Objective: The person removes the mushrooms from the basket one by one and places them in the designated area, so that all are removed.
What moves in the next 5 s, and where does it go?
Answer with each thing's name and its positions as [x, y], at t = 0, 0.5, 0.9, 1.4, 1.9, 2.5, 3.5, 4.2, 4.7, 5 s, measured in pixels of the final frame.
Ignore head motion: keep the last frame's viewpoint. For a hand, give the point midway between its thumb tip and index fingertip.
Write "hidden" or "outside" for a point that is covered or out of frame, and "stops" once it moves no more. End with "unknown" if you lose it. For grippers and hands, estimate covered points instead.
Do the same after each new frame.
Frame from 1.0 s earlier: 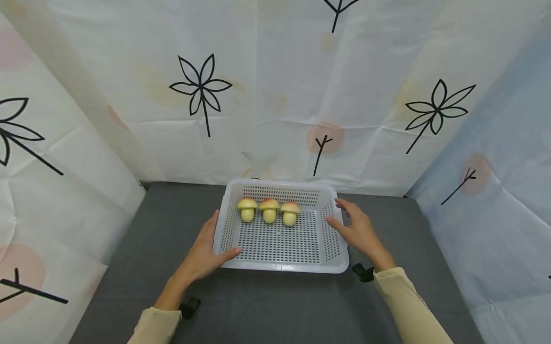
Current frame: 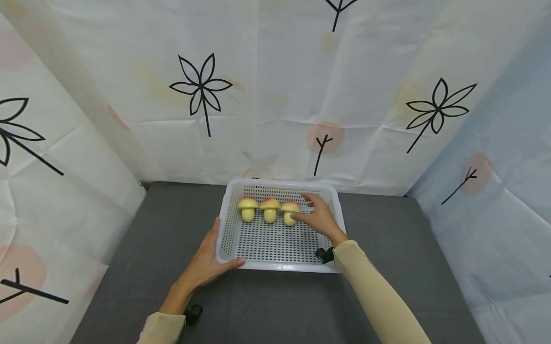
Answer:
yellow toy mushroom with reddish cap: [290, 212] [290, 212] [290, 212] [291, 212] [292, 212] [293, 205] [330, 196] [364, 201] [364, 214] [359, 218]
right hand: [295, 205] [291, 209] [290, 210] [289, 213] [288, 214] [290, 206] [328, 196] [362, 201] [363, 213] [358, 219]

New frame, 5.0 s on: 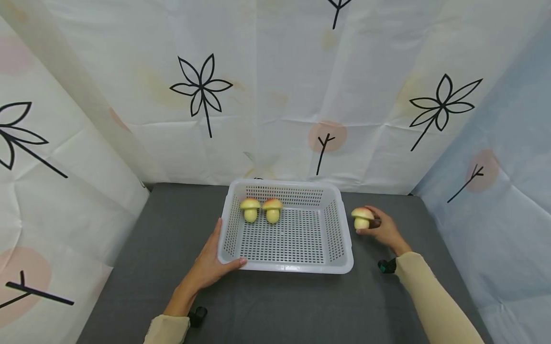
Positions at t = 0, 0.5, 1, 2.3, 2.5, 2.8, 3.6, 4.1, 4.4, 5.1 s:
right hand: [361, 219] [356, 222] [356, 222] [329, 198] [311, 198] [291, 201] [272, 207] stops

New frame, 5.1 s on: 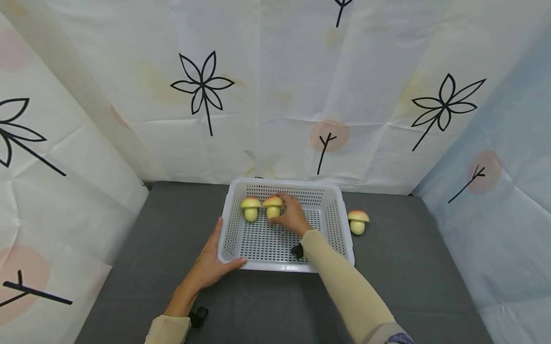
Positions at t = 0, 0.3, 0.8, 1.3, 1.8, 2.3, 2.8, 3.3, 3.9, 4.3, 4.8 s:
yellow toy mushroom with reddish cap: [273, 207] [273, 205] [280, 207] [293, 205] [314, 200] [344, 202] [373, 206] [385, 214] [382, 222] stops
right hand: [270, 208] [270, 207] [277, 208] [290, 206] [310, 201] [341, 203] [372, 206] [384, 213] [381, 221] [379, 225] [378, 225]

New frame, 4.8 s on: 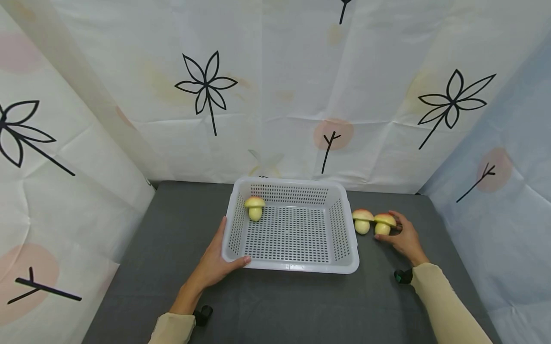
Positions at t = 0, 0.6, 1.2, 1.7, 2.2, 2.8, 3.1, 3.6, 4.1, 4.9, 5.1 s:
right hand: [383, 225] [385, 221] [383, 215] [364, 207] [337, 198] [294, 198] [277, 197] [257, 202] [254, 204] stops

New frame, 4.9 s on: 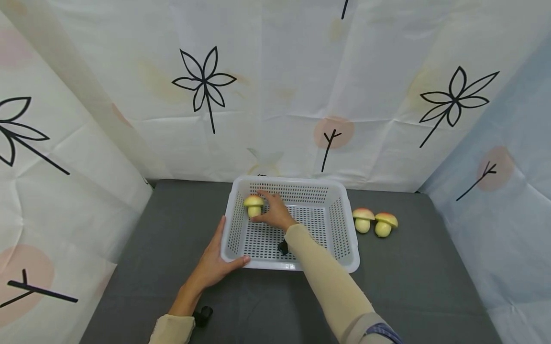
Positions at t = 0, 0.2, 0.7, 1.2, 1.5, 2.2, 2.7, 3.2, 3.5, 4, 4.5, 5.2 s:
yellow toy mushroom with reddish cap: [254, 206] [254, 206] [253, 210] [253, 210] [256, 207] [271, 199] [299, 196] [330, 200] [353, 199] [391, 203] [408, 212] [412, 225]
right hand: [252, 206] [252, 206] [251, 211] [251, 210] [254, 208] [268, 201] [297, 198] [328, 201] [353, 201] [391, 204] [409, 211] [413, 224]

